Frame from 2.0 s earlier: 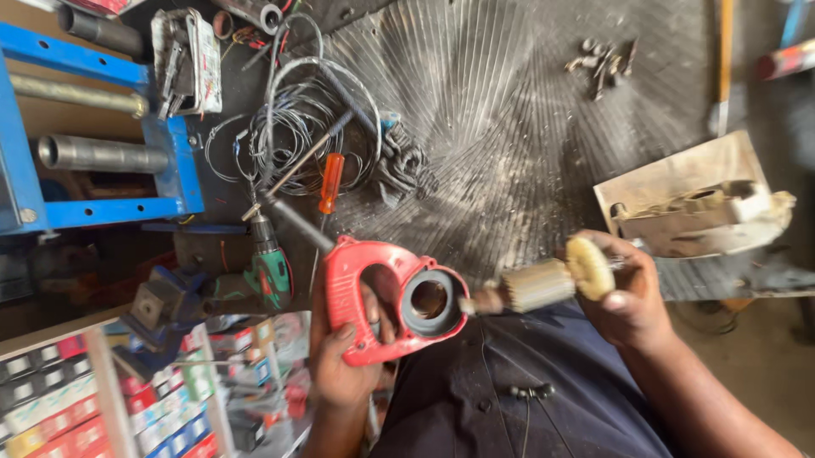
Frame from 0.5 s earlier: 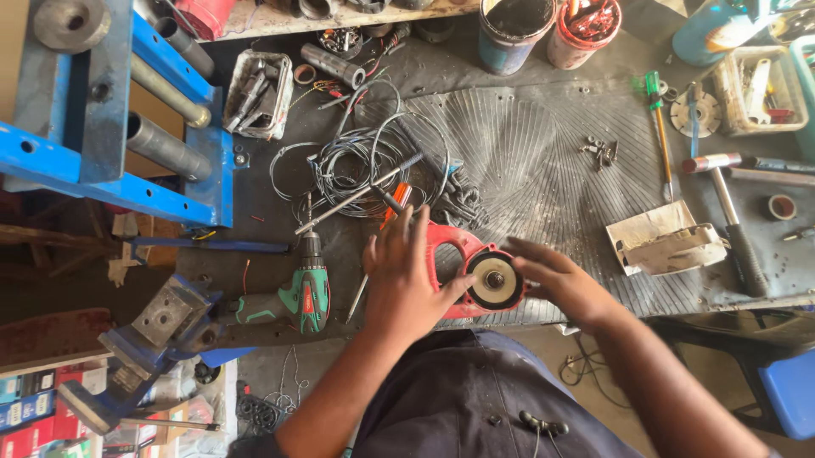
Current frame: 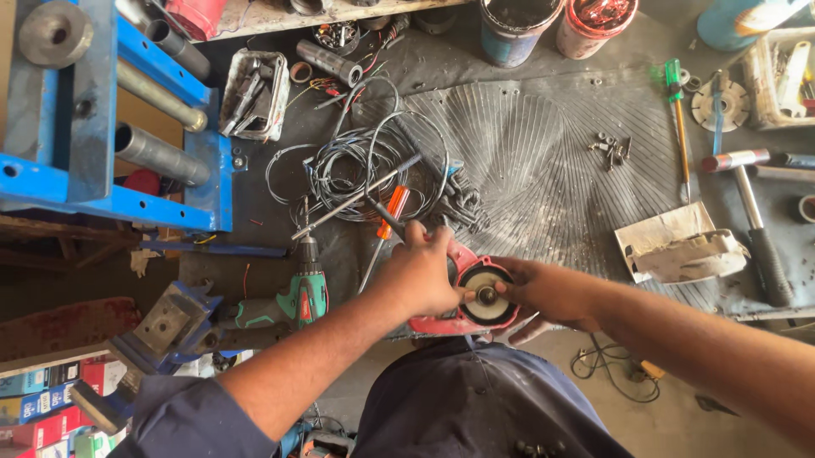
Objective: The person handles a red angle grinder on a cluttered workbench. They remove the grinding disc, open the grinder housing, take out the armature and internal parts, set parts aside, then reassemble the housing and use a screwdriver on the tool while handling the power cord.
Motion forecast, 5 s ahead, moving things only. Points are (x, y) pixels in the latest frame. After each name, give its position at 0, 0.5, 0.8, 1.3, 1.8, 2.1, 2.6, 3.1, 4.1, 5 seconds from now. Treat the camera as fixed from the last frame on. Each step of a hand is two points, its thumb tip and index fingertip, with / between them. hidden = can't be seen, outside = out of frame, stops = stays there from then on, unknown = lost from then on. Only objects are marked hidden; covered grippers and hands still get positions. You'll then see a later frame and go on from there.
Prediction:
red power tool housing with handle: (458, 293) (469, 283) (474, 284) (463, 282) (451, 290) (443, 292) (443, 297) (446, 308) (460, 287) (460, 287)
metal gear cover with base plate: (679, 248) (679, 248) (679, 248) (679, 248) (679, 248) (679, 248) (679, 248) (679, 248) (679, 248) (688, 232)
left hand: (470, 300)/(445, 241) (467, 296)/(440, 237) (466, 292)/(444, 244) (457, 296)/(407, 241) (438, 294)/(428, 274) (437, 295)/(429, 276) (451, 300)/(408, 251) (463, 296)/(469, 245) (421, 266)/(421, 236) (472, 326)/(468, 273)
right hand: (489, 284)/(479, 269) (488, 286)/(480, 271) (490, 289)/(481, 270) (529, 301)/(523, 271) (494, 326)/(481, 273) (496, 324)/(476, 276) (504, 294)/(498, 244) (482, 285)/(477, 267) (659, 281)/(704, 282) (683, 264)/(793, 198)

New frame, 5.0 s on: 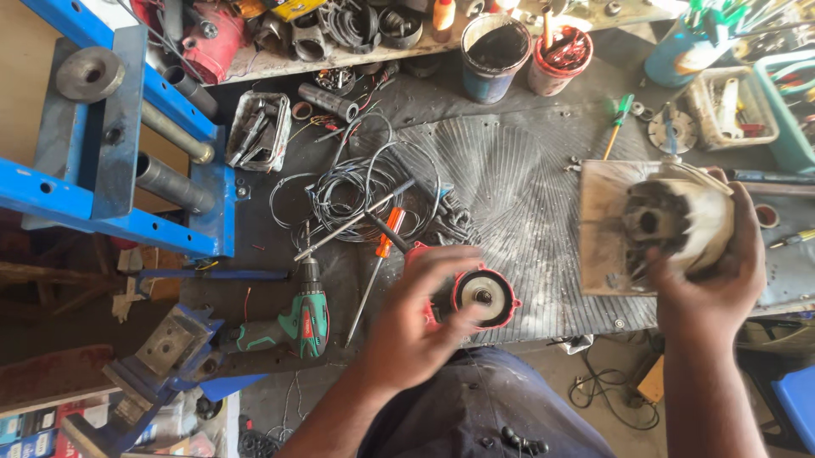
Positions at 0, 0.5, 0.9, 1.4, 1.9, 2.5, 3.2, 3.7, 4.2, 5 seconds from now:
red power tool housing with handle: (461, 290) (434, 284) (424, 280) (429, 281) (430, 281) (436, 281) (434, 282) (438, 290) (445, 291) (425, 272)
metal gear cover with base plate: (656, 226) (519, 251) (519, 295) (503, 294) (501, 295) (504, 291) (498, 291) (485, 289) (487, 286) (480, 284)
left hand: (477, 310)/(470, 263) (495, 237)/(514, 222) (495, 269)/(511, 252) (463, 295)/(469, 250) (469, 305)/(460, 254) (482, 308)/(455, 236) (481, 343)/(463, 242) (426, 300)/(396, 265) (435, 302)/(409, 257) (464, 297)/(462, 247)
right hand: (653, 249)/(732, 186) (528, 332)/(492, 293) (508, 361)/(569, 274) (505, 346)/(529, 280) (513, 345)/(522, 277) (525, 334)/(532, 280) (514, 364)/(523, 265) (479, 338)/(493, 245) (482, 338)/(490, 242) (478, 341)/(488, 227)

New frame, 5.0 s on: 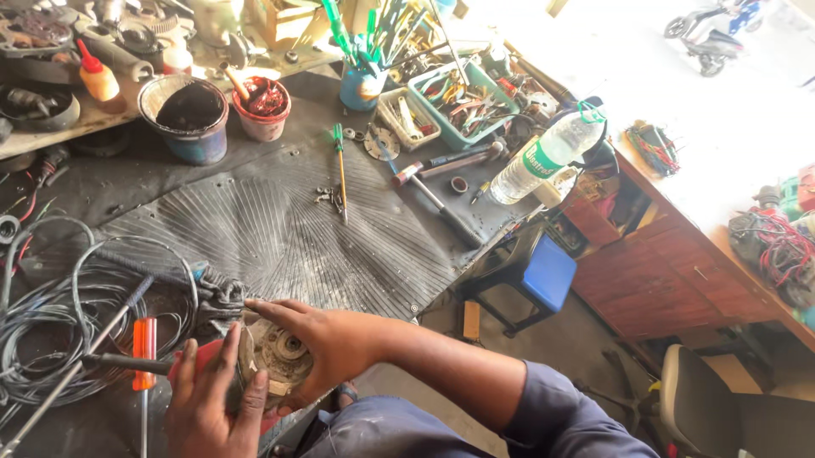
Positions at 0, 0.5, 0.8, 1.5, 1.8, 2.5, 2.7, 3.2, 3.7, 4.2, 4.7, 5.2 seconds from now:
red power tool housing with handle: (210, 375) (198, 383) (225, 393) (227, 393) (228, 392) (227, 394) (227, 396) (227, 404) (228, 395) (222, 405) (220, 400) (222, 398)
metal gear cover with base plate: (274, 354) (274, 351) (294, 345) (297, 346) (296, 347) (289, 350) (290, 352) (289, 355) (289, 349) (290, 356) (256, 360) (258, 360)
T-handle socket wrench: (89, 350) (89, 350) (89, 350) (89, 350) (106, 329) outside outside (156, 421) (72, 437) outside (43, 437) (43, 437)
left hand: (264, 377)/(234, 328) (268, 371)/(227, 324) (128, 441)/(97, 424) outside/(29, 438) (80, 382)/(50, 365) outside outside outside outside outside (221, 394)/(192, 378) (226, 392)/(188, 375)
right hand: (292, 417)/(249, 296) (299, 408)/(257, 301) (335, 376)/(278, 305) (347, 377)/(309, 312) (346, 390)/(311, 315) (321, 392)/(307, 347) (323, 389)/(310, 345) (325, 389)/(316, 359) (329, 387)/(315, 358) (323, 410)/(304, 355) (240, 410)/(257, 309) (256, 409)/(252, 337)

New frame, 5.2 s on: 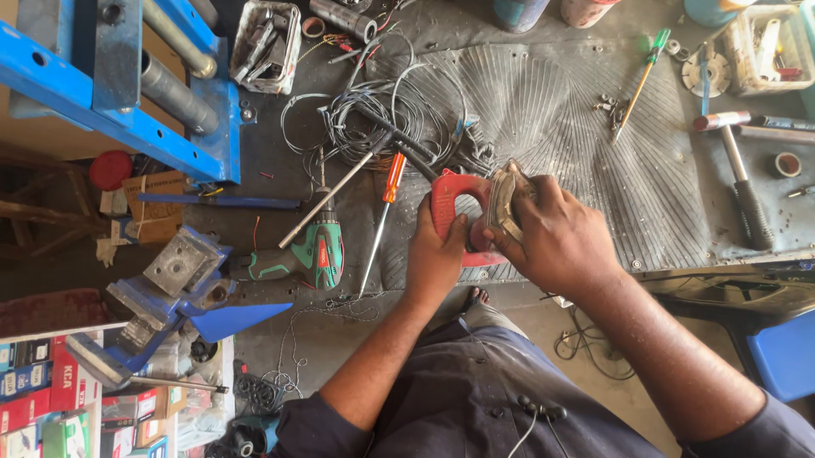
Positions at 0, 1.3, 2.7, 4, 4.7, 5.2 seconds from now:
red power tool housing with handle: (461, 219) (462, 215) (464, 213) (464, 213) (603, 152) (600, 202)
metal gear cover with base plate: (509, 204) (526, 213) (523, 215) (539, 201) (604, 158) (533, 182)
left hand: (462, 219)/(440, 191) (455, 227)/(429, 189) (454, 227)/(429, 196) (456, 228)/(450, 212) (618, 215)/(644, 182) (624, 269)/(635, 243)
right hand: (489, 239)/(513, 183) (558, 214)/(536, 202) (558, 213)/(547, 204) (559, 236)/(557, 197) (663, 223)/(566, 225) (613, 206)/(590, 204)

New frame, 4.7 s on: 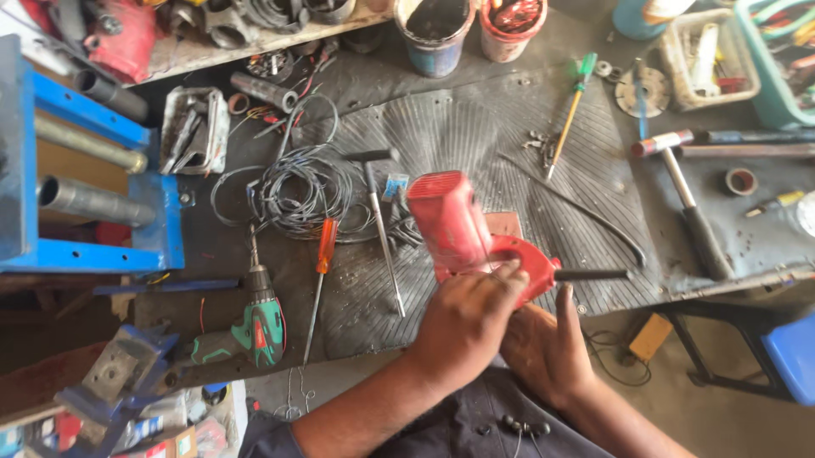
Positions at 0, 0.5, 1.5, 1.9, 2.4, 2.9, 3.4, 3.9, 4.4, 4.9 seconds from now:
red power tool housing with handle: (474, 242) (513, 265) (517, 268) (517, 268) (517, 268) (517, 268) (517, 268) (513, 270) (520, 277) (509, 278)
metal gear cover with base plate: (499, 229) (458, 239) (472, 242) (472, 242) (472, 242) (472, 242) (472, 242) (484, 240) (488, 244) (477, 249)
small metal screw: hidden hidden hidden hidden hidden (475, 156) (441, 273) (445, 252) (453, 250) (458, 250)
small metal screw: hidden hidden hidden hidden hidden hidden (549, 141) (538, 213) (527, 230) (519, 240)
left hand: (506, 299)/(522, 266) (529, 346)/(544, 313) (483, 176)/(492, 160) (555, 147)/(561, 138) (550, 163)/(546, 161) (465, 169)/(464, 162) (442, 284)/(436, 272) (449, 273)/(441, 255) (447, 278)/(451, 252) (452, 270)/(454, 253)
right hand: (574, 286)/(490, 285) (538, 259)/(522, 253) (598, 308)/(584, 300) (575, 137)/(567, 118) (554, 124)/(558, 106) (535, 141)/(546, 124) (550, 140)/(556, 126) (552, 213)/(554, 203) (539, 229)/(542, 217) (530, 245)/(533, 230)

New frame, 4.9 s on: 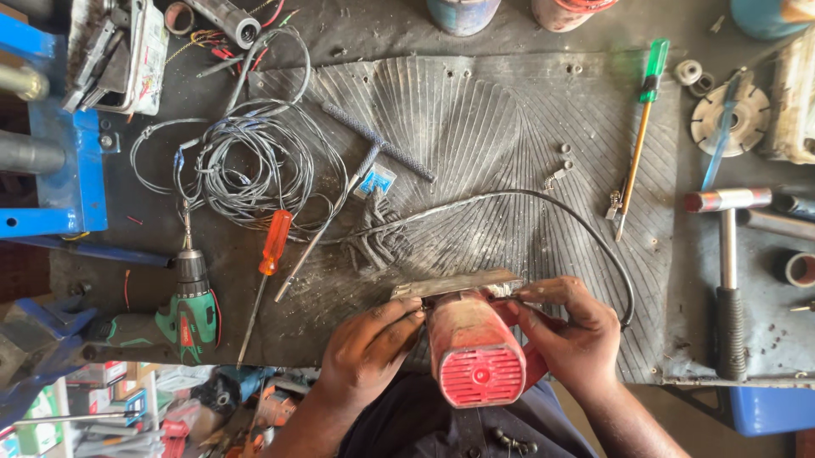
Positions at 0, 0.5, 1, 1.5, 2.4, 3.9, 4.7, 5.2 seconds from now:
red power tool housing with handle: (481, 350) (476, 349) (475, 344) (479, 346) (474, 336) (493, 334) (491, 334) (485, 338)
metal gear cover with base plate: (456, 286) (451, 288) (454, 284) (455, 284) (457, 278) (443, 272) (443, 286) (430, 284)
left hand: (414, 327)/(418, 315) (424, 326)/(424, 311) (409, 325)/(411, 308) (414, 313)/(404, 317) (413, 300)/(408, 269) (405, 308)/(402, 279) (390, 304)/(400, 292) (389, 294)/(406, 277)
right hand: (518, 308)/(528, 294) (505, 310)/(515, 299) (500, 309)/(511, 299) (508, 307)/(517, 298) (526, 326)/(504, 300) (593, 414)/(603, 401) (479, 371)/(490, 351) (442, 398)/(463, 378)

